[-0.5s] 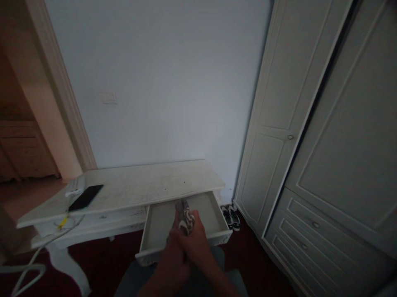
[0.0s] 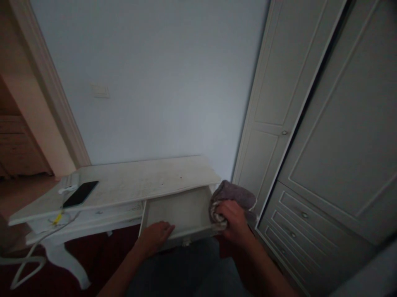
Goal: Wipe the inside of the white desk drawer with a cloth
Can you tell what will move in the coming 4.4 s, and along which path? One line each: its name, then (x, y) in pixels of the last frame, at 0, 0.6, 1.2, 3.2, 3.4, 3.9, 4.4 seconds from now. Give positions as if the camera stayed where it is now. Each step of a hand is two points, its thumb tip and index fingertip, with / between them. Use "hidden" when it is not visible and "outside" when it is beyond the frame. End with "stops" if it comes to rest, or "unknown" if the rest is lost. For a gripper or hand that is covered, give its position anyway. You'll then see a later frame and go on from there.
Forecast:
grey-purple patterned cloth: (231, 203) (204, 232) (196, 230) (215, 228) (181, 242) (221, 236) (218, 236)
right hand: (216, 224)/(215, 218) (205, 243)/(195, 213) (197, 245)/(193, 225) (212, 234)/(216, 226) (180, 252)/(182, 236) (220, 238)/(224, 225) (218, 235)/(222, 223)

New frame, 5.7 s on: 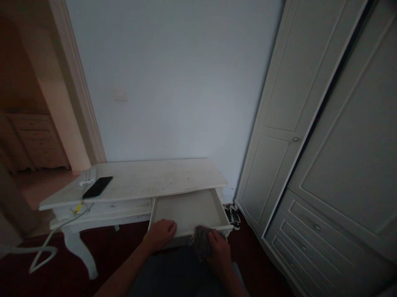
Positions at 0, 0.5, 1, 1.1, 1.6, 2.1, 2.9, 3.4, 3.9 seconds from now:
grey-purple patterned cloth: (203, 242) (195, 242) (201, 241) (195, 243) (219, 235) (225, 235) (223, 231) (171, 237) (206, 232)
left hand: (175, 224)/(172, 234) (175, 224)/(173, 233) (175, 227)/(173, 232) (175, 227)/(172, 232) (175, 228)/(173, 233) (175, 228)/(173, 232) (175, 223)/(172, 230) (170, 228)/(172, 228) (173, 220)/(172, 226)
right hand: (209, 250)/(207, 238) (199, 254)/(196, 237) (205, 248)/(204, 233) (200, 253)/(196, 236) (217, 242)/(217, 231) (226, 239)/(227, 229) (220, 233)/(225, 223) (175, 251)/(170, 236) (205, 236)/(207, 226)

